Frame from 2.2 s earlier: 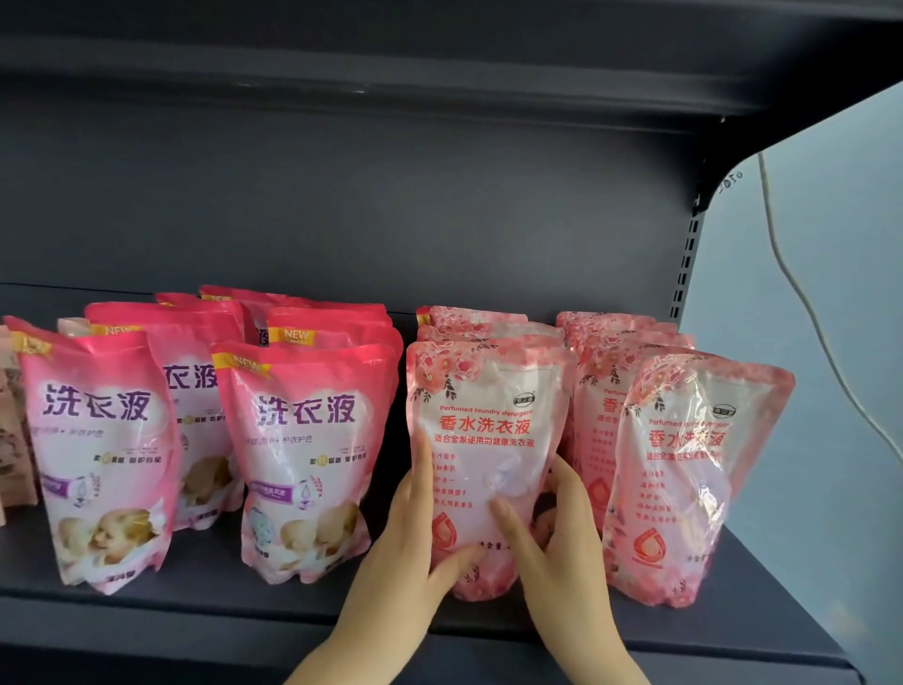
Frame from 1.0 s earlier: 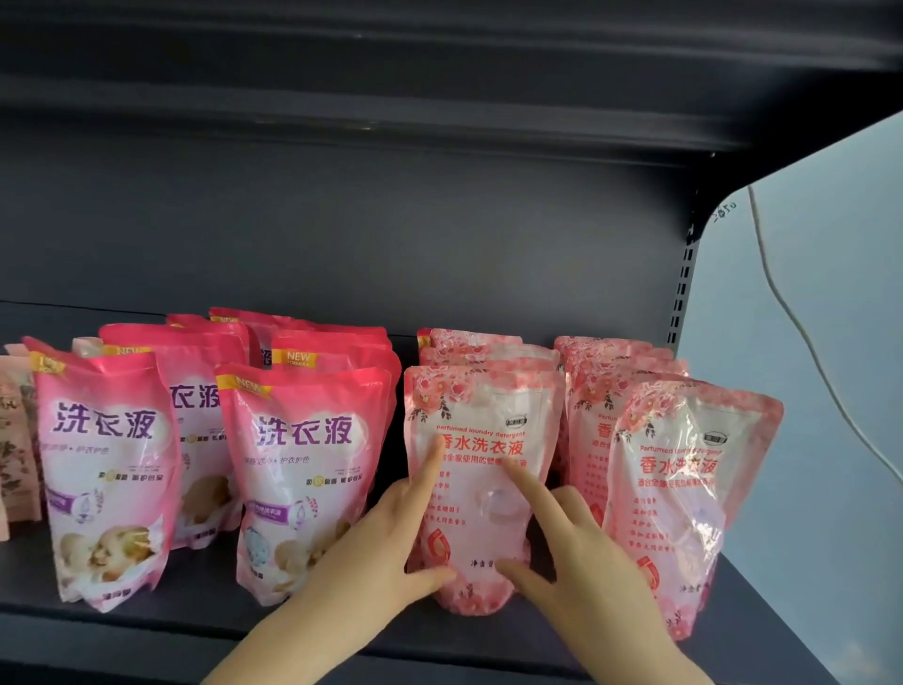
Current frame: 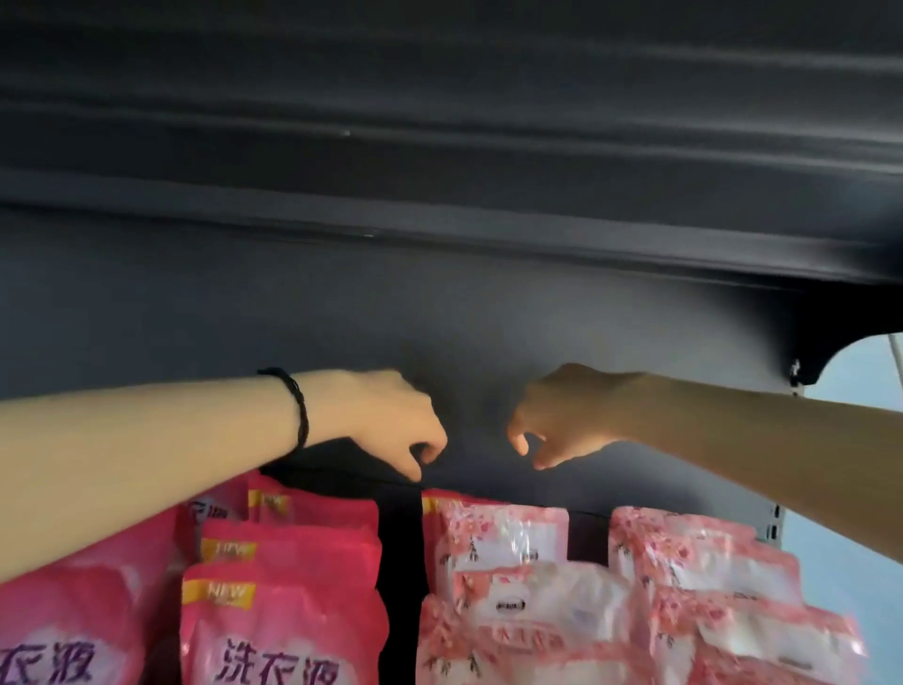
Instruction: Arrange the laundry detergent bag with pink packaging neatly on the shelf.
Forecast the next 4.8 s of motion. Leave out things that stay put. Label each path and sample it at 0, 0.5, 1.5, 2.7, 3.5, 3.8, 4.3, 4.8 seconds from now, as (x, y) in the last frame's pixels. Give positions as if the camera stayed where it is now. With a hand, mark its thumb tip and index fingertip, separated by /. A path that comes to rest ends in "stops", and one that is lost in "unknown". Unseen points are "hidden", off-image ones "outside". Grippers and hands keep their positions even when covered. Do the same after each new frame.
hot pink baby detergent pouch: (435, 516) (438, 512) (427, 379) outside outside outside outside outside
left hand: (427, 473)/(434, 454) (445, 484)/(440, 490) (401, 292)/(414, 307) (15, 344)/(159, 369) outside outside outside outside
right hand: (526, 459)/(511, 447) (497, 496)/(501, 497) (494, 279)/(484, 282) (366, 348)/(261, 411) outside outside outside outside

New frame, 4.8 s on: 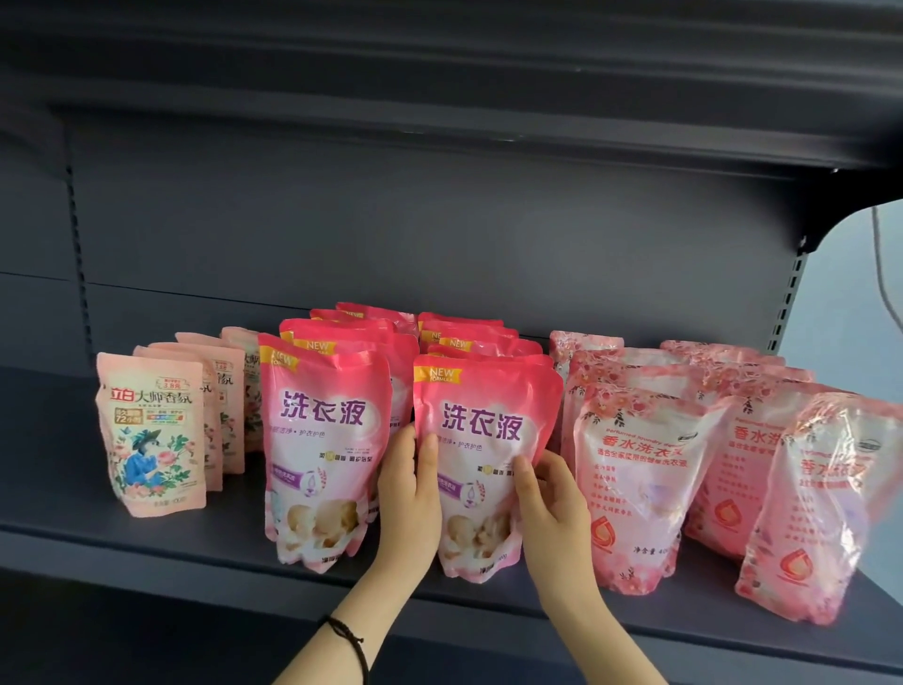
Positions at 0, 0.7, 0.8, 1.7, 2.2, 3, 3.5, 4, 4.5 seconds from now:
left hand: (434, 434)/(446, 437) (443, 480)/(440, 482) (451, 472)/(444, 471) (302, 293)/(301, 291) (349, 283)/(353, 283) (353, 312)/(356, 312) (377, 303)/(371, 307) (381, 305)/(367, 316) (375, 307)/(370, 304)
right hand: (519, 458)/(510, 456) (504, 452)/(545, 475) (501, 458)/(541, 475) (376, 300)/(372, 288) (387, 299)/(387, 292) (392, 323)/(397, 322) (373, 312)/(390, 319) (394, 329)/(406, 325) (394, 324)/(392, 326)

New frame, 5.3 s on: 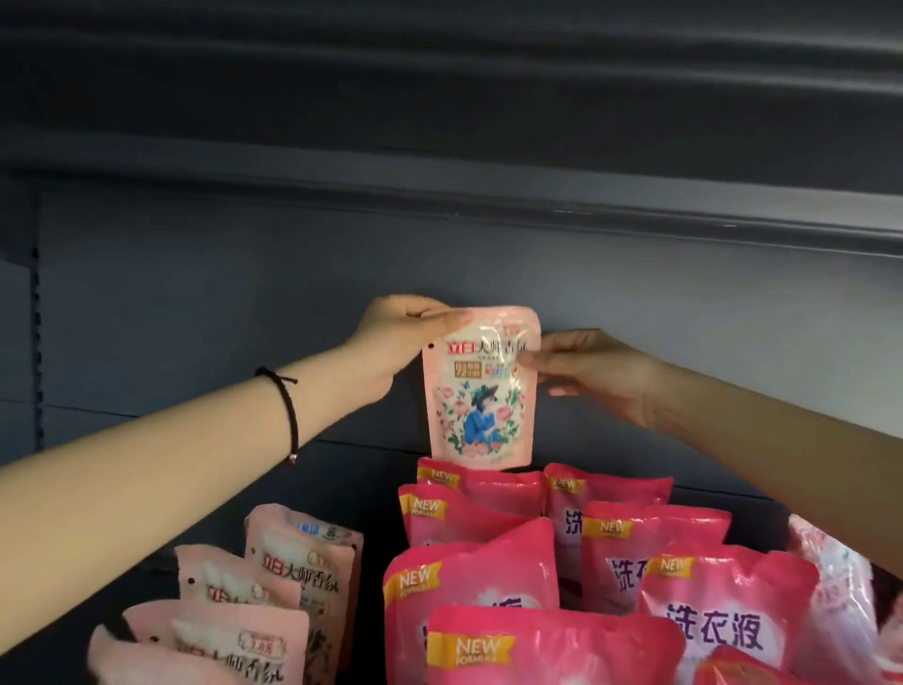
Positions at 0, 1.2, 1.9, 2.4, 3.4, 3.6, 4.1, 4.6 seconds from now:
small peach detergent pouch: (481, 387) (211, 594) outside outside outside outside stops
small peach detergent pouch: (303, 576) (303, 576) (303, 576) (303, 576) (303, 576) (303, 576) (303, 576) (309, 524)
left hand: (471, 316)/(465, 320) outside/(35, 561) outside outside outside (31, 621)/(42, 607) (259, 474)/(274, 467) (319, 504)/(325, 500)
right hand: (516, 360)/(514, 364) (142, 608)/(79, 633) outside outside outside outside/(70, 683) (322, 507)/(336, 495) (336, 523)/(349, 522)

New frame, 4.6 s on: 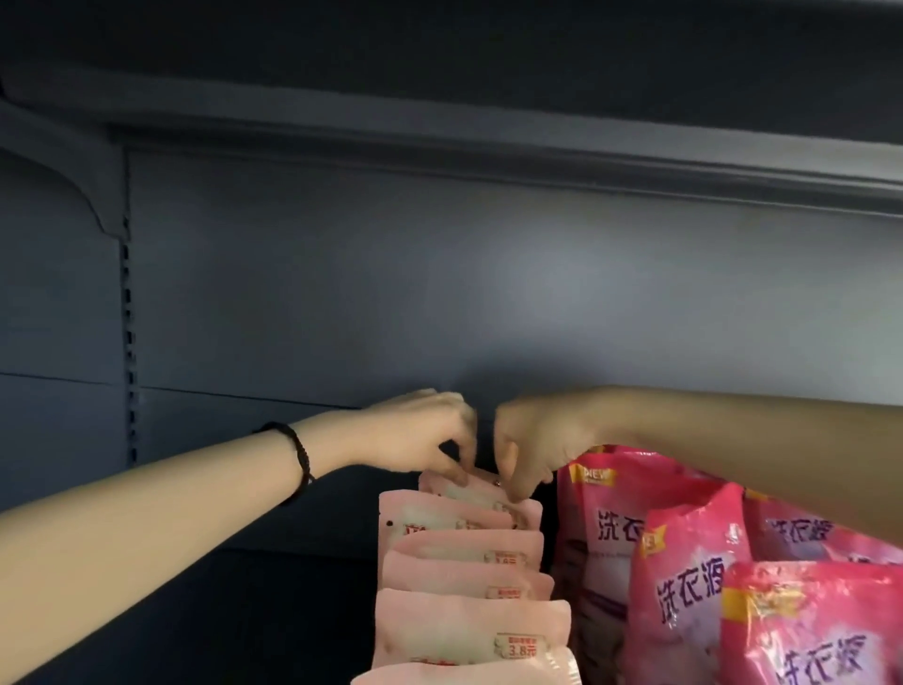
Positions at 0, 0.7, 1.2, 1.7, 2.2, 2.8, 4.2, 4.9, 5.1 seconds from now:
small peach detergent pouch: (480, 497) (390, 345) outside outside outside outside outside stops
hot pink baby detergent pouch: (811, 636) (811, 636) (811, 636) (811, 636) (811, 636) (811, 636) (811, 636) (837, 628) (837, 625)
left hand: (475, 479)/(473, 475) (369, 214)/(374, 230) (245, 424)/(272, 460) outside/(401, 684) outside/(404, 668) outside/(405, 668) (872, 614)/(816, 575) (715, 554)/(670, 549) (694, 547)/(651, 541)
right hand: (510, 496)/(513, 495) (428, 283)/(425, 274) (423, 532)/(388, 556) outside outside outside outside (828, 567)/(849, 543) (809, 570)/(818, 552)

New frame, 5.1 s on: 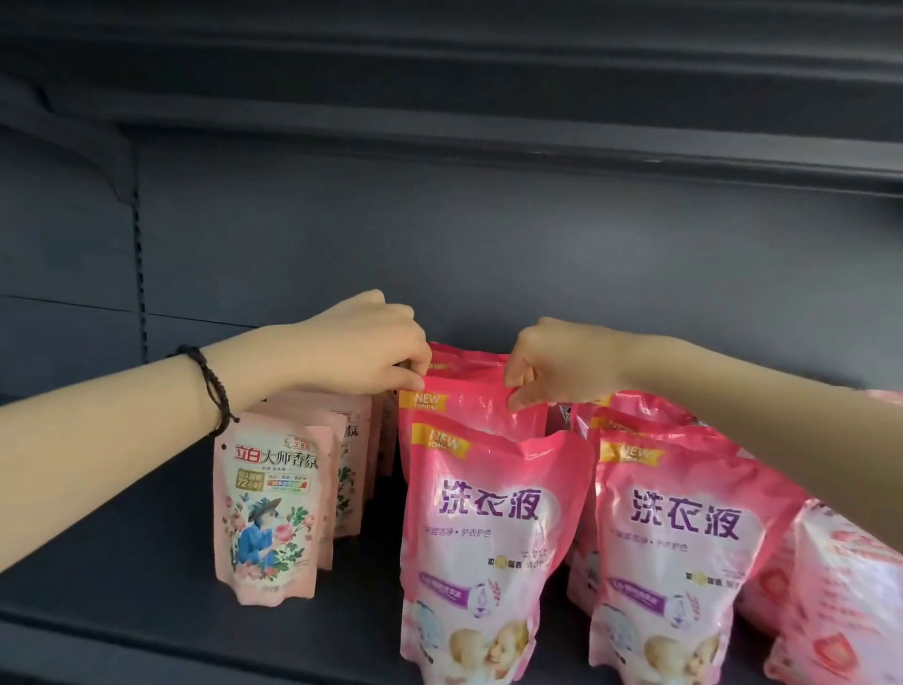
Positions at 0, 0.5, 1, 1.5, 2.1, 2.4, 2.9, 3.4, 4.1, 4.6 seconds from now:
hot pink baby detergent pouch: (484, 554) (485, 557) (454, 542) (455, 551) (459, 512) (457, 510) (451, 514) (442, 521) stops
hot pink baby detergent pouch: (473, 410) (438, 420) stops
hot pink baby detergent pouch: (656, 431) (656, 431) (656, 431) (656, 431) (656, 431) (656, 431) (656, 431) (656, 431) (655, 432) (687, 438)
left hand: (432, 384)/(414, 384) (476, 452)/(472, 422) (438, 435)/(407, 421) (419, 488)/(430, 480) (398, 455)/(423, 466) (398, 452)/(421, 462) (401, 392)/(406, 399) (551, 385)/(541, 387) (602, 392)/(578, 399) (607, 382)/(570, 370)
right hand: (503, 401)/(524, 396) (535, 424)/(536, 421) (494, 454)/(532, 446) (494, 503)/(525, 434) (462, 515)/(517, 471) (454, 511)/(508, 467) (525, 422)/(512, 425) (654, 391)/(641, 388) (673, 421)/(676, 418) (682, 393)/(681, 389)

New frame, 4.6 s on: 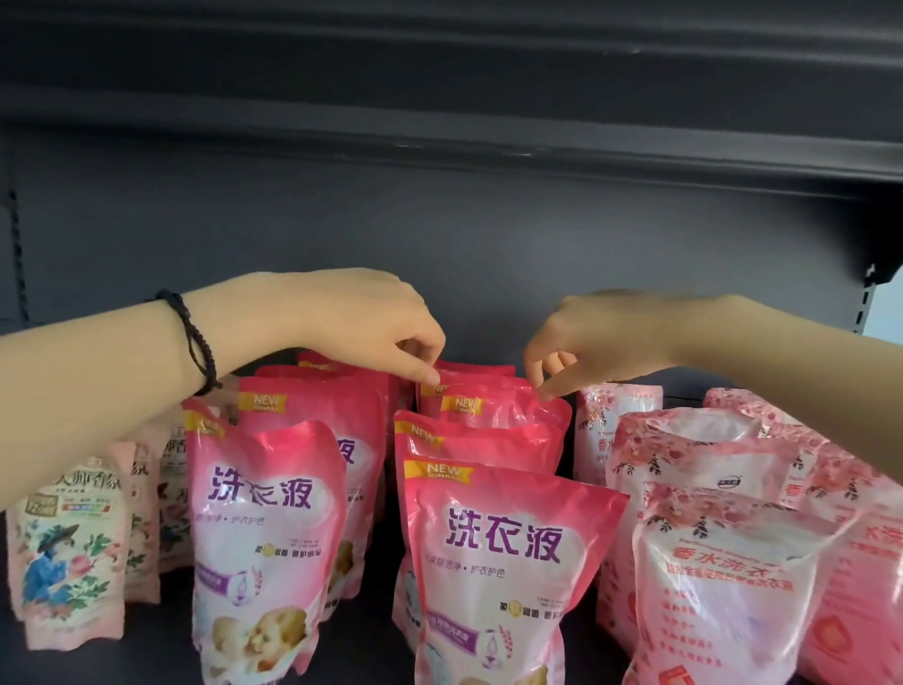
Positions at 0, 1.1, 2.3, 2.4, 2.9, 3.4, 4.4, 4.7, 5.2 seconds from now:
hot pink baby detergent pouch: (501, 593) (501, 593) (499, 609) (500, 607) (473, 577) (468, 610) (453, 555) (449, 570) (447, 603)
hot pink baby detergent pouch: (497, 412) (460, 412) (470, 412) stops
left hand: (441, 386)/(419, 374) (419, 381)/(400, 382) (471, 498)/(460, 470) (456, 491)/(456, 465) (437, 441)/(424, 427) (439, 471)/(437, 402) (398, 554)/(415, 557) (407, 584)/(386, 527) (451, 552)/(436, 519)
right hand: (531, 397)/(535, 393) (494, 399)/(512, 400) (540, 485)/(564, 479) (554, 508)/(575, 492) (525, 435)/(538, 440) (521, 477)/(529, 437) (519, 550)/(485, 565) (520, 564)/(517, 572) (525, 562)/(532, 545)

